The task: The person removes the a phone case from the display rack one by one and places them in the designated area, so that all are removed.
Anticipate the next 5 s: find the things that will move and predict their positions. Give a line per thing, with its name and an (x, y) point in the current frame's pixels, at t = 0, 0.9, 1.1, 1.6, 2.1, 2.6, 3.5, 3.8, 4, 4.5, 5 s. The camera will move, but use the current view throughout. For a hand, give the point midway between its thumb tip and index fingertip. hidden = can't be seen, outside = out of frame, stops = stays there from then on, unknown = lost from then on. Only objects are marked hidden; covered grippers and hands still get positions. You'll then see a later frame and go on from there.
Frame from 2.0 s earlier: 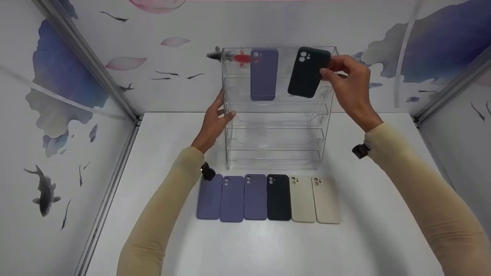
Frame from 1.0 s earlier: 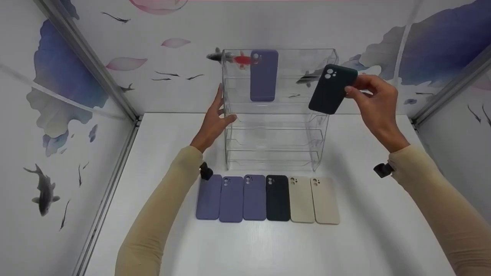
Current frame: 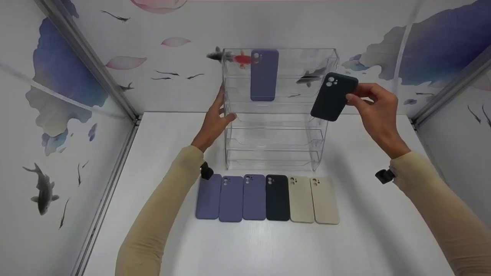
dark green phone case: (334, 97) (337, 105) (338, 110) (340, 124) (347, 136) (351, 146) (348, 161) (348, 165) (349, 168) (351, 177) (351, 186)
right hand: (350, 94) (354, 102) (355, 107) (357, 121) (363, 132) (369, 142) (363, 156) (362, 159) (363, 162) (363, 168) (365, 176)

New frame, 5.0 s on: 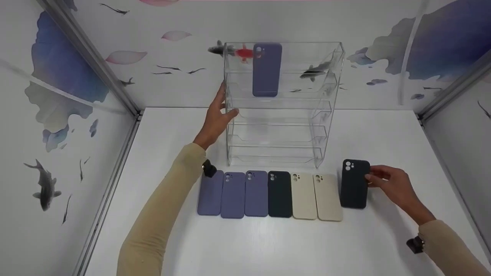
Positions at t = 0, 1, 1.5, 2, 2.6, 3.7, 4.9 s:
dark green phone case: (354, 183) (352, 195) stops
right hand: (369, 173) (364, 182) (362, 184) (365, 179) (368, 156) (351, 117) (314, 89)

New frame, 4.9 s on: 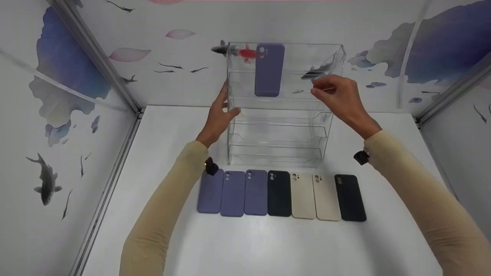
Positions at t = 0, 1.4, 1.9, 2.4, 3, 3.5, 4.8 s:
purple phone case: (269, 70) (269, 70) (268, 70) (268, 71) (283, 66) (298, 72) (343, 97)
right hand: (315, 90) (288, 73) (283, 72) (281, 73) (298, 69) (312, 75) (359, 102)

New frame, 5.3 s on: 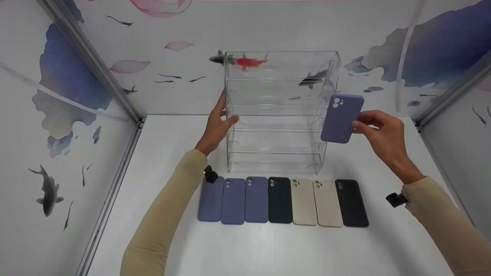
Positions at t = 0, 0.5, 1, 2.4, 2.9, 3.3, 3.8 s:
purple phone case: (342, 118) (345, 131) (345, 139) (339, 156) stops
right hand: (358, 121) (359, 133) (359, 140) (351, 155) stops

